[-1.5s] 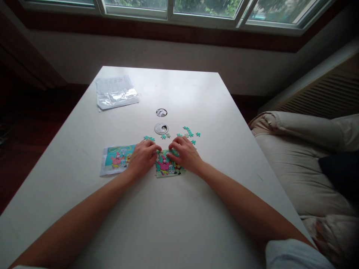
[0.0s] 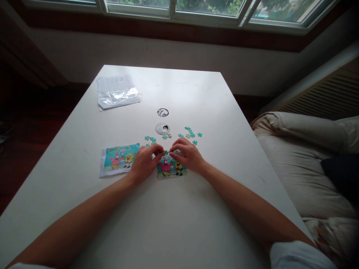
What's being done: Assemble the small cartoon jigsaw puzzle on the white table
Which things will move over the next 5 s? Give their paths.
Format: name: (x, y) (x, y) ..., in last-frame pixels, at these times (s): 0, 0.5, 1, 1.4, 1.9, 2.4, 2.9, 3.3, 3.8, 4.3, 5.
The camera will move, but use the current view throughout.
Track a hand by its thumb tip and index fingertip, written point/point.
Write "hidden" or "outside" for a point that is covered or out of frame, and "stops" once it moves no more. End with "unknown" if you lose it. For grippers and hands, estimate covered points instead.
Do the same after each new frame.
small teal puzzle piece: (167, 153) (178, 147) (180, 150) hidden hidden hidden hidden hidden hidden hidden hidden
left hand: (163, 153)/(163, 154) (169, 162)/(170, 160) (175, 180)/(183, 170) (174, 179)/(182, 170) (172, 172)/(178, 168) (171, 170)/(175, 166) (171, 171)/(176, 166) (171, 171)/(176, 166) (171, 171)/(176, 166) (171, 172)/(177, 166) (172, 173)/(178, 166)
right hand: (170, 153)/(171, 154) (180, 146)/(181, 148) (181, 149)/(183, 152) (181, 150)/(184, 151) (181, 147)/(182, 149) (180, 147)/(180, 149) (180, 147)/(180, 149) (180, 147)/(180, 149) stops

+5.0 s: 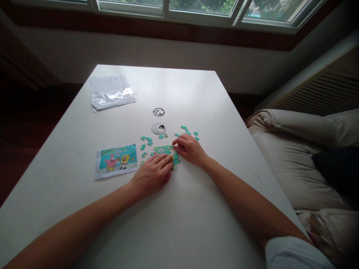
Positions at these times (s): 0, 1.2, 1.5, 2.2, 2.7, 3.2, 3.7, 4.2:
partly assembled cartoon jigsaw puzzle: (165, 158) (164, 158) (164, 159) (164, 159) (162, 158) (162, 159) (164, 160) (169, 167)
small teal puzzle piece: hidden (173, 145) (174, 146) (174, 144) (177, 141) (184, 145) (192, 150) (192, 150)
left hand: (169, 173)/(175, 165) (170, 173)/(176, 166) (170, 174)/(176, 167) (169, 173)/(175, 167) (167, 171)/(173, 165) (169, 172)/(174, 167) (169, 174)/(175, 169) (176, 188)/(182, 177)
right hand: (175, 147)/(174, 147) (173, 148)/(172, 147) (174, 149)/(173, 147) (174, 145)/(175, 145) (179, 141)/(175, 139) (176, 148)/(171, 150) (204, 132)/(201, 132) (199, 146)/(200, 146)

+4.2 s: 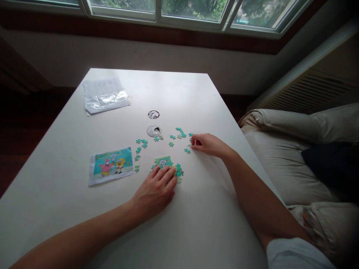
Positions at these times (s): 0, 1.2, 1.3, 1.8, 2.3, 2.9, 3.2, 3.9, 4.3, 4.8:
partly assembled cartoon jigsaw puzzle: (165, 170) (157, 172) (157, 172) (158, 171) (152, 178) (153, 175) (152, 169) (152, 168) (155, 166) (155, 165)
small teal puzzle piece: (187, 151) (178, 144) (178, 144) (177, 145) hidden hidden hidden hidden hidden hidden
small teal puzzle piece: (137, 169) (137, 169) (137, 169) (137, 169) (137, 169) (156, 151) (161, 150) (162, 151) (159, 147) (161, 143)
left hand: (172, 191)/(178, 179) (169, 198)/(170, 178) (169, 197)/(170, 176) (168, 179)/(170, 162) (176, 199)/(176, 178) (169, 195)/(169, 181) (168, 188)/(167, 175) (168, 187)/(167, 173) (169, 186)/(169, 171) (169, 185)/(169, 170)
right hand: (194, 148)/(195, 147) (176, 146)/(174, 144) (176, 146)/(174, 145) (175, 146)/(174, 147) (168, 155)/(159, 153) (160, 152)/(156, 151) (165, 151)/(161, 150) (164, 152)/(162, 154) (163, 148)/(158, 148) (163, 144)/(160, 141)

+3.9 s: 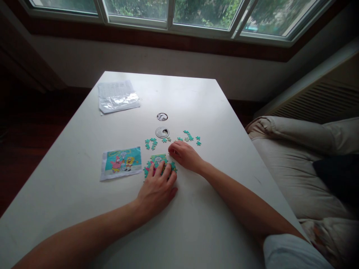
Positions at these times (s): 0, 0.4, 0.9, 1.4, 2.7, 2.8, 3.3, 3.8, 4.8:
partly assembled cartoon jigsaw puzzle: (160, 168) (163, 166) (163, 165) (163, 165) (162, 161) (162, 161) (162, 161) (163, 164) (161, 164)
small teal puzzle piece: (171, 152) (168, 148) (171, 145) (173, 143) (171, 147) (171, 147) (172, 145) (172, 148) hidden
right hand: (172, 153)/(171, 155) (172, 149)/(167, 149) (173, 145)/(169, 142) (173, 144)/(173, 140) (174, 146)/(172, 146) (174, 146)/(172, 146) (175, 145)/(173, 144) (175, 146)/(173, 146) (170, 148)/(167, 146)

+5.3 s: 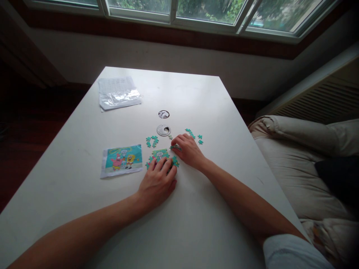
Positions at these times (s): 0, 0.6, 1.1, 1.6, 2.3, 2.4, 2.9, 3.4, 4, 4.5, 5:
small teal puzzle piece: (172, 147) (170, 150) (169, 149) (169, 149) (171, 149) (171, 149) hidden hidden (181, 150) (181, 147) (181, 143)
right hand: (173, 148)/(172, 147) (172, 149)/(170, 150) (171, 147)/(170, 150) (171, 149)/(169, 150) (174, 149)/(170, 149) (174, 150)/(170, 151) (172, 156)/(168, 157) (175, 150)/(171, 151) (183, 148)/(184, 150) (181, 150)/(181, 147) (182, 143)/(181, 143)

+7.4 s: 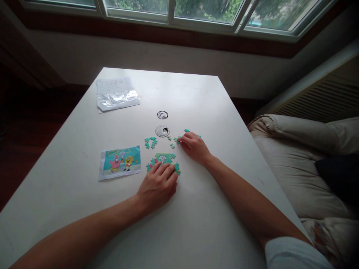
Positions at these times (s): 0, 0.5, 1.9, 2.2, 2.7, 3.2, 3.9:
left hand: (175, 182)/(177, 176) (175, 183)/(179, 173) (182, 200)/(187, 192) (182, 200)/(186, 192) (181, 199)/(187, 191) (181, 200)/(187, 193) (180, 197)/(187, 188)
right hand: (181, 142)/(178, 143) (181, 142)/(178, 143) (184, 139)/(181, 141) (183, 140)/(180, 142) (183, 140)/(180, 142) (202, 126)/(199, 124) (201, 135)/(201, 138)

